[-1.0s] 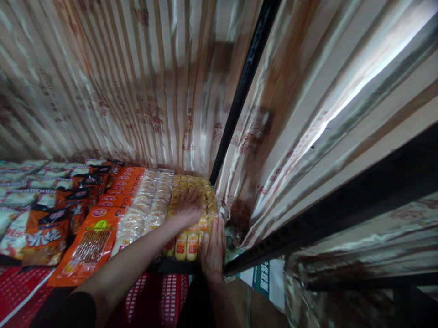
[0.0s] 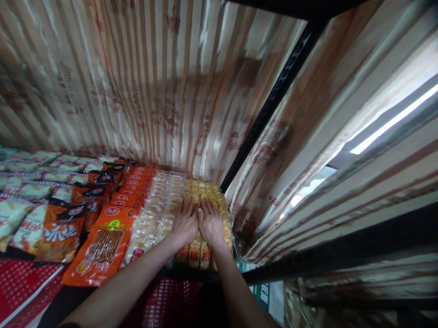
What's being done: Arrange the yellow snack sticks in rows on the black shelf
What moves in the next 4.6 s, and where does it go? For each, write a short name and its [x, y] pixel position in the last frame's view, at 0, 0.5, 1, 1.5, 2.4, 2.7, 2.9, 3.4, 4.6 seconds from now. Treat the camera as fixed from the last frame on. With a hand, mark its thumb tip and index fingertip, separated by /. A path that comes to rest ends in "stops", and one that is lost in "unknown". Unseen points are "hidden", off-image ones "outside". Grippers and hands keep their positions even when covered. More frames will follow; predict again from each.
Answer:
left hand: [198, 218]/[199, 208] [198, 208]/[198, 201] [199, 204]/[200, 197] [199, 201]/[199, 195] [154, 220]/[153, 204] [147, 242]/[149, 225] [149, 241]/[150, 224] [145, 281]/[151, 258] [191, 288]/[195, 265]
right hand: [200, 209]/[202, 201] [199, 201]/[201, 194] [199, 196]/[201, 189] [199, 194]/[202, 188] [161, 223]/[167, 208] [154, 240]/[159, 221] [155, 240]/[159, 221] [152, 277]/[159, 253] [197, 278]/[210, 260]

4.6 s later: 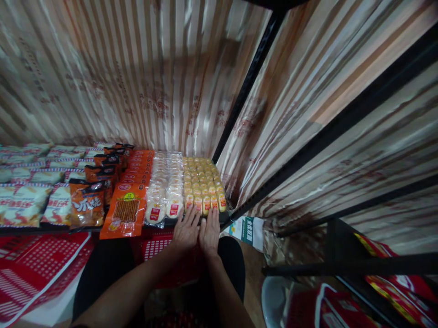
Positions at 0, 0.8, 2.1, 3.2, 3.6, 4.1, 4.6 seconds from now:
left hand: [200, 227]/[201, 213] [205, 224]/[210, 212] [214, 198]/[215, 189] [216, 197]/[214, 186] [216, 197]/[214, 186] [219, 192]/[219, 184] [220, 192]/[220, 184]
right hand: [204, 221]/[211, 209] [208, 222]/[214, 210] [210, 220]/[215, 208] [216, 204]/[222, 194] [216, 204]/[221, 194] [220, 196]/[223, 188] [220, 197]/[224, 188]

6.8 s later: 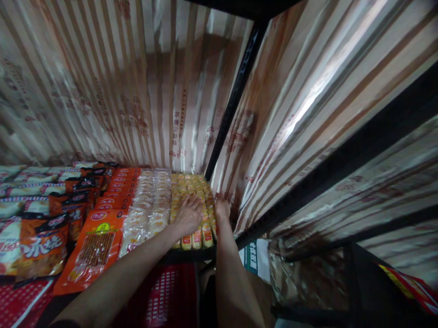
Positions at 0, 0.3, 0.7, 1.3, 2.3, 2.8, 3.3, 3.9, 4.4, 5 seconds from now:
left hand: [203, 214]/[203, 205] [206, 215]/[205, 204] [205, 214]/[204, 204] [207, 211]/[205, 202] [206, 210]/[205, 202] [205, 210]/[204, 203] [204, 216]/[205, 206] [194, 248]/[197, 229] [188, 258]/[190, 238] [188, 270]/[190, 250]
right hand: [221, 192]/[215, 197] [218, 193]/[211, 196] [219, 194]/[211, 196] [217, 193]/[210, 197] [220, 189]/[213, 191] [216, 186]/[208, 191] [223, 205]/[220, 199] [209, 242]/[214, 228] [202, 250]/[209, 233] [203, 250]/[213, 235]

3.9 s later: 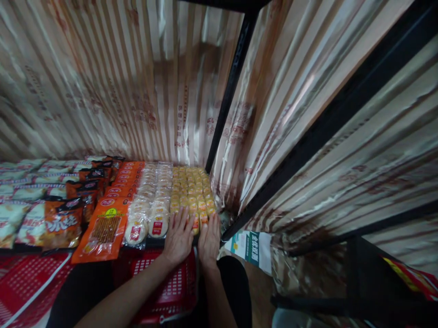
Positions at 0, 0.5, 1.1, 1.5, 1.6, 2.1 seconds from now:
left hand: [192, 231]/[195, 215] [187, 240]/[188, 222] [186, 250]/[188, 233] [194, 250]/[198, 234] [197, 249]/[202, 232] [202, 247]/[206, 231]
right hand: [206, 226]/[212, 215] [199, 233]/[206, 219] [200, 234]/[210, 221] [203, 232]/[212, 220] [203, 232]/[212, 219] [204, 236]/[210, 223]

